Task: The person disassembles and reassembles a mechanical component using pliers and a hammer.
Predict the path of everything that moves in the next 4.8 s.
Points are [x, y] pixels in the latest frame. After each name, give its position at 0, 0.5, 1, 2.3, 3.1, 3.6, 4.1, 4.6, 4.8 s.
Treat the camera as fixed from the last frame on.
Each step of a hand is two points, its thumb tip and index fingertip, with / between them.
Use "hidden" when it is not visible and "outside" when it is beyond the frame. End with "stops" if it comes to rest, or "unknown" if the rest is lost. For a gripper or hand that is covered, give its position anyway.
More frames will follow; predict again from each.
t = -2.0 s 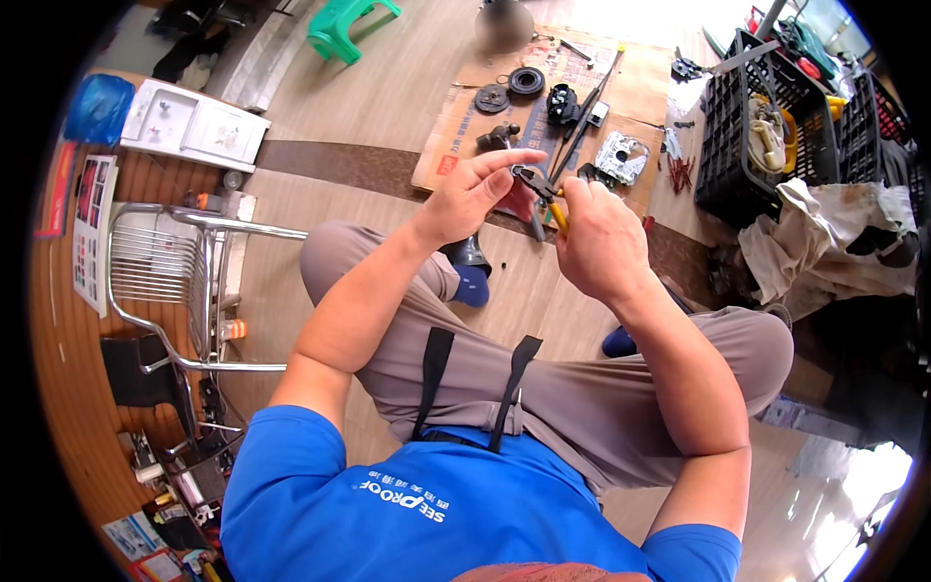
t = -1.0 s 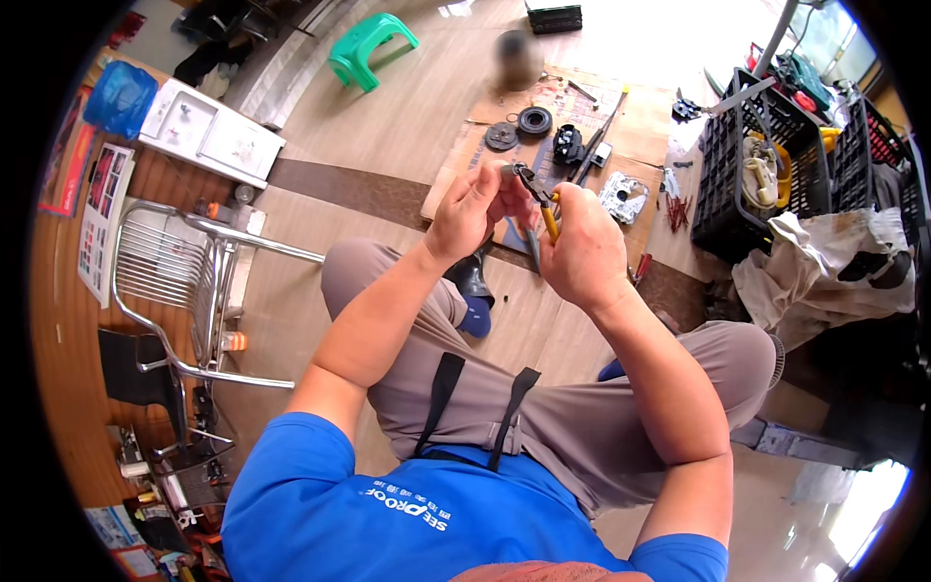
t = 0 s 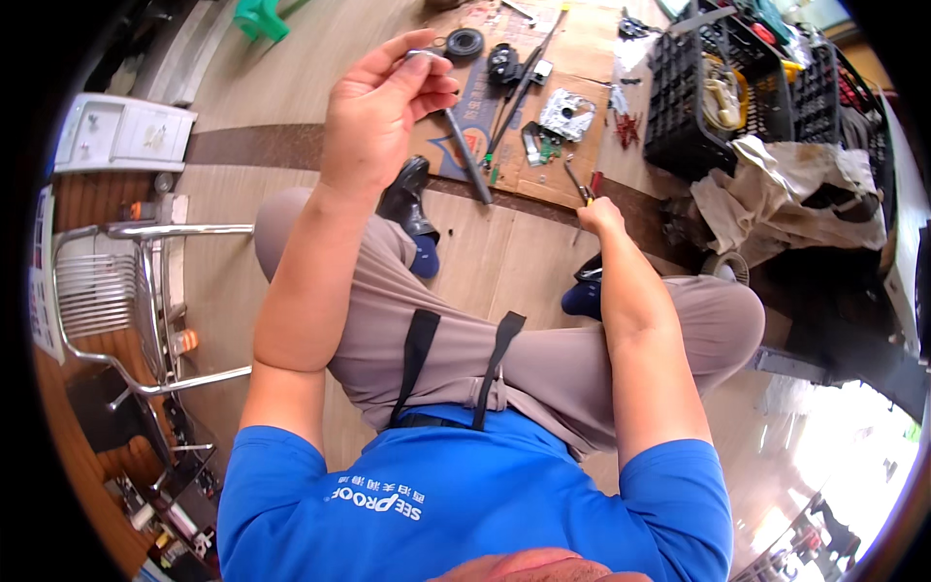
yellow-handled pliers: [586, 196] [565, 182] [565, 182] [565, 182] hidden hidden hidden hidden hidden
ball-peen hammer: [461, 145] [461, 145] [447, 97] [676, 454] [687, 405] [733, 409] [785, 392] stops
small silver metal casing: [423, 57] [398, 54] [433, 60] [793, 273] [760, 358] stops
left hand: [416, 58]/[433, 37] [395, 59]/[410, 44] [437, 67]/[444, 49] [790, 275]/[795, 270] [758, 360]/[762, 357] stops
right hand: [589, 216]/[597, 213] [496, 173]/[509, 162] [472, 132]/[474, 137] [632, 422]/[627, 429] [637, 387]/[636, 392] [688, 405]/[686, 409] [751, 387]/[749, 395] stops

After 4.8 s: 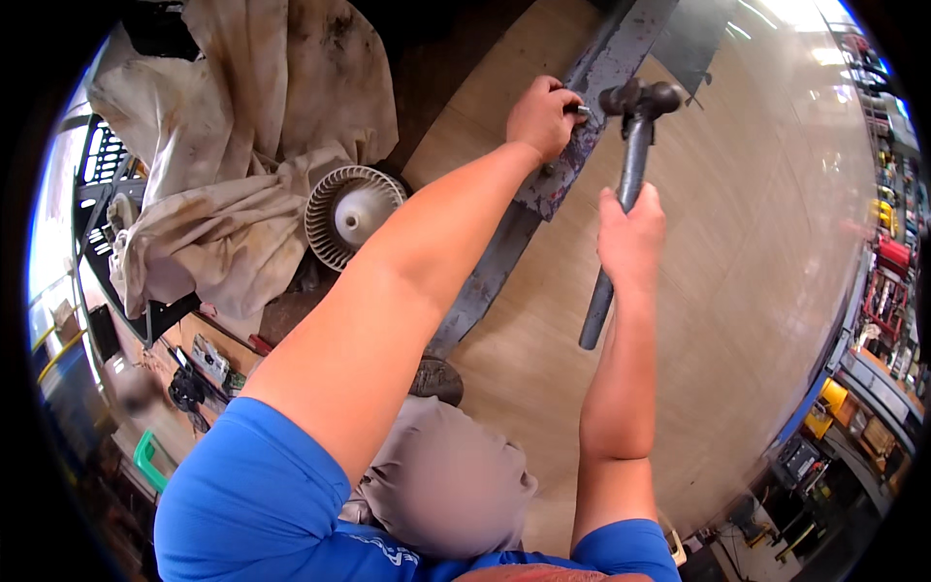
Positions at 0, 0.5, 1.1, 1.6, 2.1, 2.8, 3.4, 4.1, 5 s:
ball-peen hammer: [627, 192] [617, 201] [621, 198] [629, 246] [614, 245] [621, 214] [616, 207] [614, 207] [608, 337]
small silver metal casing: [579, 111] [576, 112] [576, 110] [581, 113] [586, 116] [586, 119] hidden hidden [562, 131]
left hand: [579, 116]/[577, 107] [578, 119]/[578, 107] [578, 118]/[575, 104] [585, 125]/[597, 104] [590, 129]/[583, 106] [587, 125]/[580, 114] [582, 123]/[581, 112] [579, 124]/[578, 115] [560, 138]/[557, 130]
right hand: [607, 191]/[623, 206] [600, 196]/[616, 208] [604, 193]/[620, 207] [608, 242]/[612, 249] [595, 243]/[600, 247] [605, 205]/[614, 214] [600, 204]/[613, 209] [605, 203]/[618, 213] [584, 342]/[594, 347]

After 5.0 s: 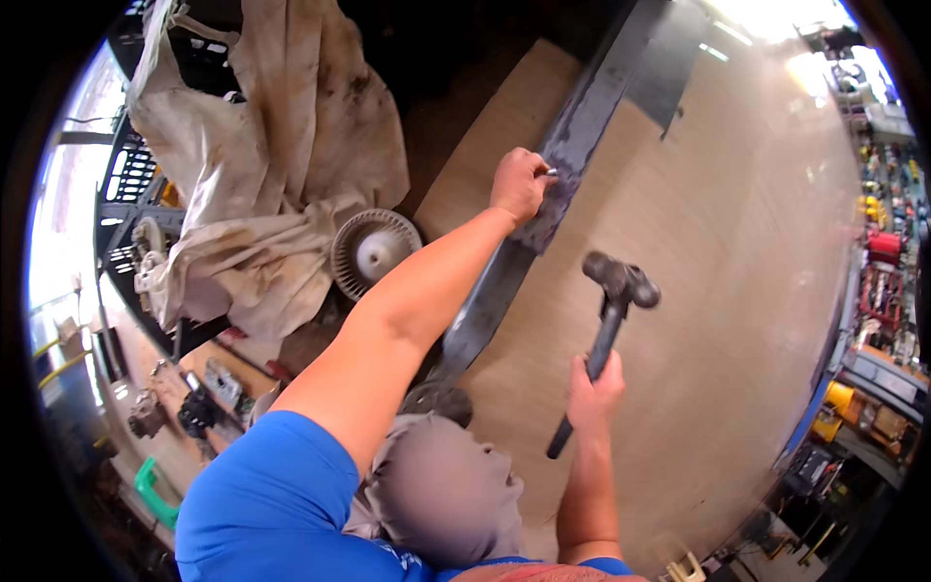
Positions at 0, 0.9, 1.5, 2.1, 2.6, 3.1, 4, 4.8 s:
yellow-handled pliers: hidden [275, 405] [275, 405] [275, 405] [275, 411] [283, 408] outside outside
ball-peen hammer: [599, 346] [247, 416] [251, 442] [270, 455] stops
small silver metal casing: [551, 173] [150, 535] [182, 574] [191, 576] outside outside outside outside
left hand: [550, 179]/[547, 172] [160, 542]/[155, 534] [188, 580]/[183, 572] outside/[190, 571] outside outside outside outside/[222, 581]
right hand: [580, 355]/[589, 358] [292, 398]/[272, 382] [262, 433]/[259, 426] [254, 432]/[256, 424] [291, 386]/[283, 369] [306, 383]/[290, 373] [234, 580]/outside [238, 573]/[213, 573]

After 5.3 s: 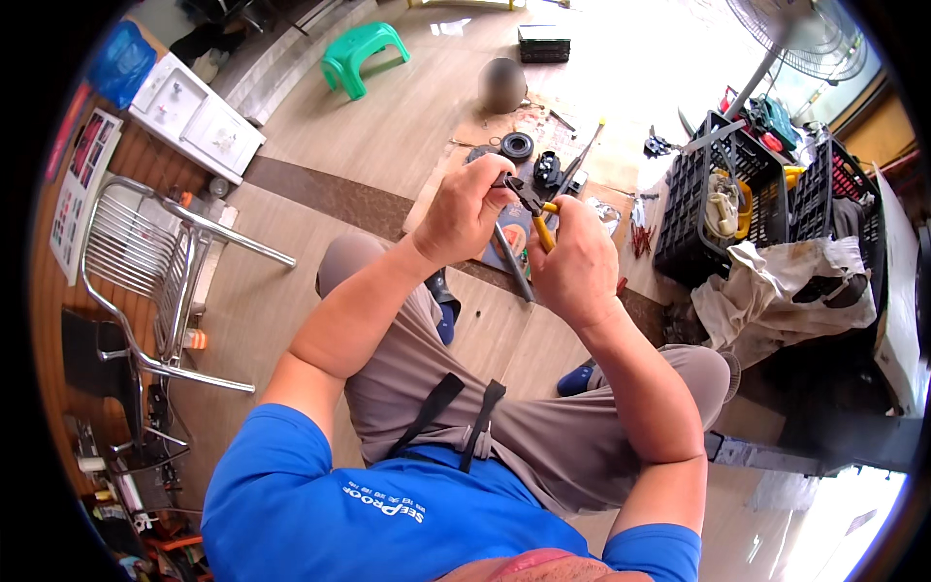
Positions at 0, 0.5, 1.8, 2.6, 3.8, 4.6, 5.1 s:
yellow-handled pliers: [538, 218] [534, 213] [527, 215] [528, 218] [532, 216] [524, 205] [530, 209]
right hand: [535, 236]/[557, 208] [532, 233]/[547, 207] [538, 235]/[551, 214] [537, 242]/[549, 211] [543, 236]/[554, 204] [538, 222]/[546, 200] [552, 229]/[559, 180]

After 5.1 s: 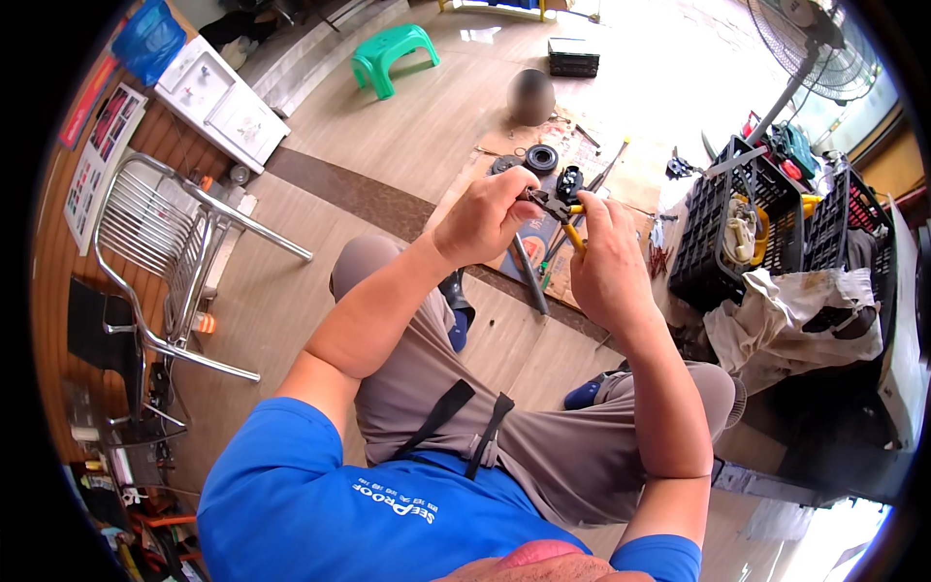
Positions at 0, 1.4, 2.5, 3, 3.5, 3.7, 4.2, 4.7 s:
yellow-handled pliers: [569, 223] [638, 248] [620, 234] [622, 244] [623, 240] [643, 226] [693, 231] [738, 236]
small silver metal casing: [527, 195] [489, 215] [534, 231] [541, 235] [538, 235] [525, 217] hidden hidden
left hand: [543, 207]/[534, 188] [508, 231]/[491, 221] [547, 242]/[544, 243] [552, 248]/[564, 244] [542, 245]/[559, 234] [533, 224]/[539, 225] [509, 240]/[507, 245] [530, 263]/[534, 271]
right hand: [578, 243]/[589, 196] [619, 274]/[621, 259] [607, 258]/[607, 253] [610, 264]/[608, 261] [610, 261]/[608, 256] [626, 247]/[624, 246] unknown

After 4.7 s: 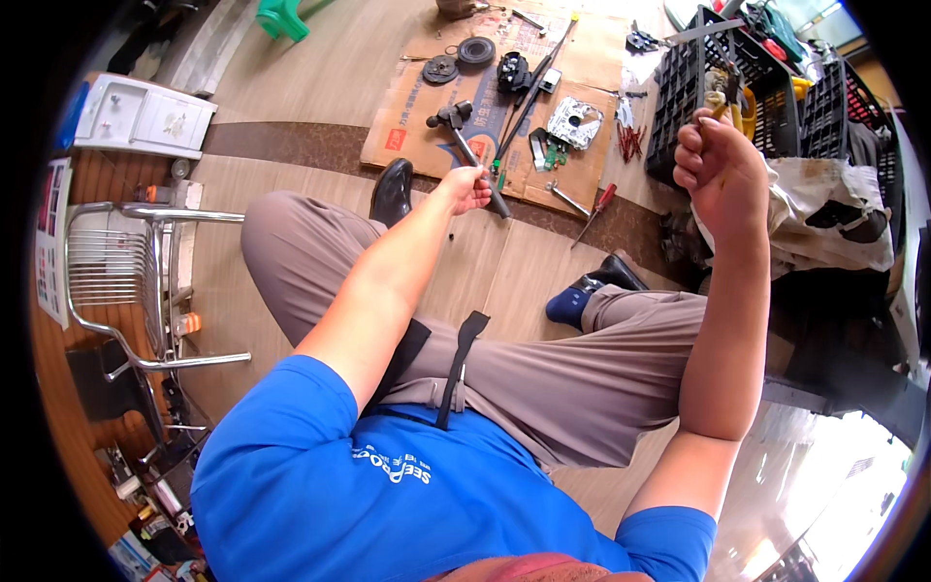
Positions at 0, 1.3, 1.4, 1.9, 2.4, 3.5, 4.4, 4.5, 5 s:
yellow-handled pliers: [723, 109] [736, 95] [742, 91] [816, 124] [818, 144] [548, 137] [523, 170] [523, 169] [520, 160]
tiny black piece: [451, 237] hidden hidden hidden [514, 170] hidden [397, 155] [396, 152] [440, 165]
left hand: [482, 166]/[489, 175] [447, 231]/[444, 227] [449, 231]/[448, 228] [480, 234]/[480, 236] [516, 165]/[521, 165] [429, 117]/[460, 106] [443, 150]/[463, 149] [438, 149]/[457, 144] [463, 167]/[475, 155]
right hand: [710, 124]/[705, 120] [735, 117]/[705, 100] [736, 115]/[706, 97] [813, 143]/[788, 120] [813, 159]/[792, 138] [542, 153]/[560, 140] [525, 189]/[526, 141] [525, 188]/[525, 147] [493, 173]/[495, 162]

